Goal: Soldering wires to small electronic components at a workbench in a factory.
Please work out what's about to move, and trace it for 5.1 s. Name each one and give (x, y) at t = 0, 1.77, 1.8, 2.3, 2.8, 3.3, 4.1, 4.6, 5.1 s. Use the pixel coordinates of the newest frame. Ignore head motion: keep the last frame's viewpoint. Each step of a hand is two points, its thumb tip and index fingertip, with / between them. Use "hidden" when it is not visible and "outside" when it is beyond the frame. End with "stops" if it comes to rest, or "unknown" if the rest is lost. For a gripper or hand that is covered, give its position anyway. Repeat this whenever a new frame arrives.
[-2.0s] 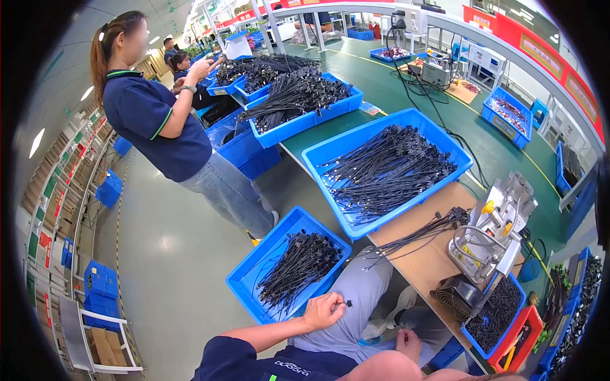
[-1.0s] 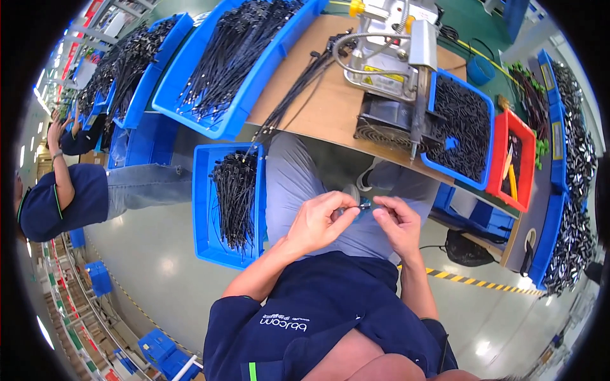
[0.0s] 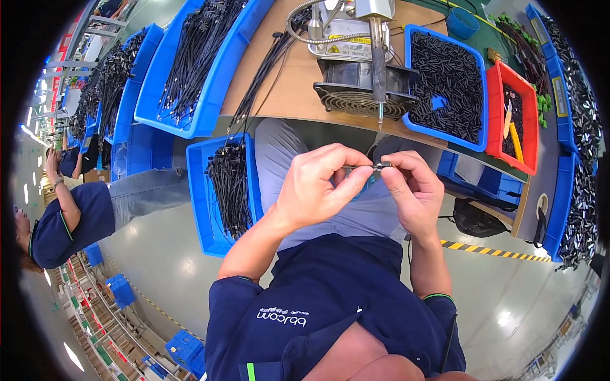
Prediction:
black cable with small connector: (364, 168) (373, 135) (373, 134) (374, 130) (373, 131) (374, 132) (364, 147) (370, 153) (371, 160)
left hand: (363, 174)/(360, 167) (361, 140)/(361, 132) (361, 138)/(361, 131) (360, 135)/(360, 126) (360, 137)/(362, 128) (361, 140)/(363, 132) (359, 153)/(356, 148) (361, 164)/(361, 150) (358, 165)/(361, 157)
right hand: (379, 174)/(381, 160) (386, 154)/(393, 153) (386, 153)/(393, 152) (387, 148)/(393, 147) (386, 153)/(392, 153) (384, 158)/(391, 156) (391, 160)/(395, 147) (381, 157)/(383, 142) (375, 170)/(380, 147)

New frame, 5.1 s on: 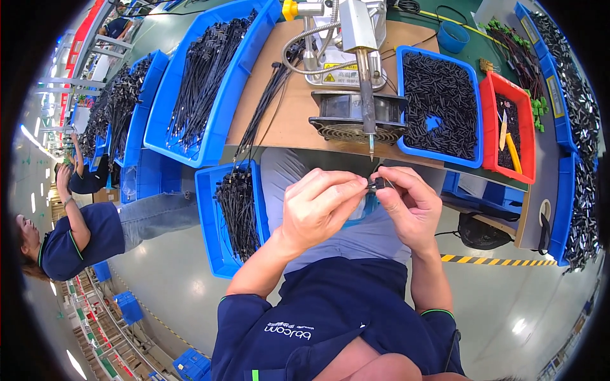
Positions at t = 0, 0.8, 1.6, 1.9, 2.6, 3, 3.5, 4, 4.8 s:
black cable with small connector: (368, 186) (360, 186) (353, 194) (355, 193) (273, 219) (225, 213) hidden hidden hidden
left hand: (356, 191)/(358, 184) (351, 194)/(348, 183) (352, 202)/(348, 192) (352, 202)/(348, 193) (285, 212)/(286, 209) (223, 206)/(218, 204) (256, 223)/(224, 209) (243, 209)/(231, 200) (275, 204)/(277, 206)
right hand: (373, 195)/(377, 172) (377, 189)/(379, 177) (366, 197)/(366, 184) (364, 198)/(365, 186) (341, 206)/(338, 197) (330, 204)/(329, 205) (316, 204)/(317, 206) (319, 197)/(319, 203) (386, 227)/(386, 233)

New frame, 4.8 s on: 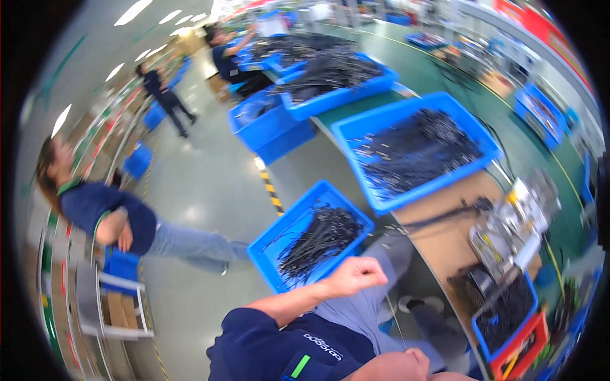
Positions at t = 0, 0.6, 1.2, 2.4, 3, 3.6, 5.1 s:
black cable with small connector: hidden hidden (466, 211) (402, 318) (400, 320) (434, 325) (460, 313)
thin metal wire: hidden hidden hidden hidden hidden (453, 345) (476, 334)
left hand: (380, 282)/(377, 283) (396, 302)/(394, 302) (464, 215)/(456, 210) (416, 339)/(417, 332) (413, 339)/(413, 335) (433, 329)/(436, 323) (455, 314)/(462, 308)
right hand: (405, 351)/(400, 354) (391, 320)/(391, 315) (397, 330)/(394, 329) (428, 338)/(429, 333) (421, 343)/(423, 340) (436, 334)/(447, 328) (457, 322)/(466, 316)

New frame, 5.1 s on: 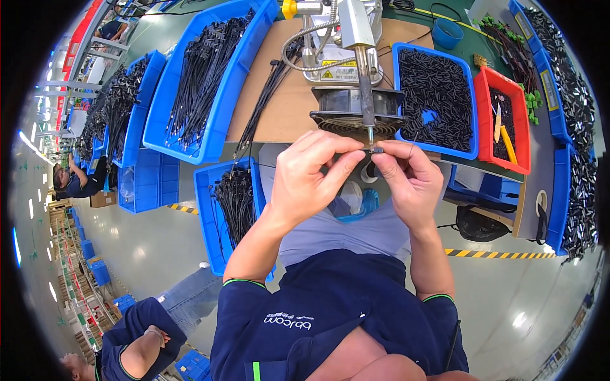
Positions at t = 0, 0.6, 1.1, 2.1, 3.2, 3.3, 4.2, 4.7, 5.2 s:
black cable with small connector: (362, 151) (360, 151) (358, 164) (322, 194) (347, 200) (347, 199) (348, 198) (346, 201) (354, 198)
short black sleeve: hidden hidden hidden (438, 115) (375, 196) (375, 195) (368, 196) (362, 201) hidden
thin metal wire: (412, 150) (412, 150) (407, 167) (437, 91) (393, 169) (394, 168) (376, 178) (365, 186) (388, 181)
left hand: (355, 157)/(354, 146) (353, 159)/(350, 148) (355, 172)/(354, 165) (347, 189)/(347, 184) (360, 203)/(358, 195) (361, 202)/(359, 194) (358, 204)/(357, 195) (354, 207)/(354, 200) (356, 200)/(356, 197)
right hand: (373, 161)/(376, 146) (372, 158)/(375, 146) (369, 179)/(373, 166) (442, 111)/(447, 115) (380, 197)/(379, 186) (380, 196)/(378, 185) (368, 203)/(370, 193) (364, 207)/(368, 199) (373, 207)/(376, 192)

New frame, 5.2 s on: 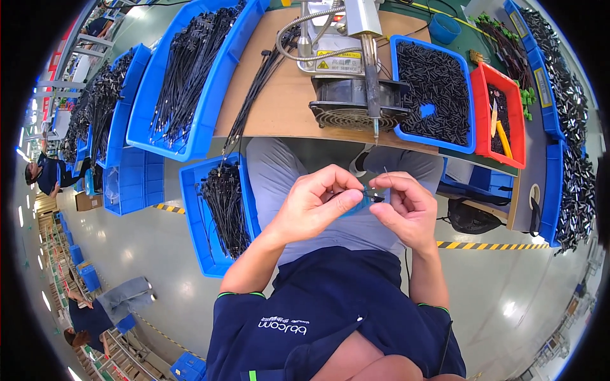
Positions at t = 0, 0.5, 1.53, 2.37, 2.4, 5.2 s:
black cable with small connector: (353, 194) (364, 184) (365, 181) (359, 170) (359, 170) (365, 145)
left hand: (355, 197)/(354, 192) (366, 192)/(365, 182) (365, 185)/(363, 178) (357, 173)/(355, 171) (358, 173)/(356, 170) (359, 152)/(355, 145)
right hand: (372, 203)/(375, 187) (375, 193)/(379, 178) (372, 188)/(376, 172) (390, 181)/(393, 172) (389, 180)/(393, 172) (380, 165)/(389, 162)

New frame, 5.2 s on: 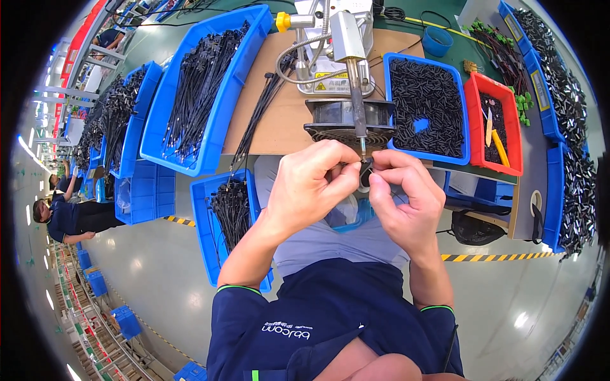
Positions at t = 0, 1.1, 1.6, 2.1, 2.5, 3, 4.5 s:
black cable with small connector: (356, 162) (355, 182) (355, 186) (355, 201) (347, 208) (329, 236) (345, 240)
small pale-handled snips: (489, 129) (489, 129) (489, 129) (489, 129) (489, 129) (486, 120) (356, 217)
left hand: (352, 169)/(348, 162) (352, 185)/(350, 182) (352, 191)/(349, 187) (362, 209)/(356, 199) (354, 214)/(355, 192) (333, 214)/(336, 194) (337, 214)/(346, 203)
right hand: (371, 180)/(379, 177) (368, 189)/(373, 178) (371, 190)/(372, 181) (376, 198)/(376, 181) (403, 200)/(403, 188) (485, 124)/(490, 128) (350, 225)/(353, 204)

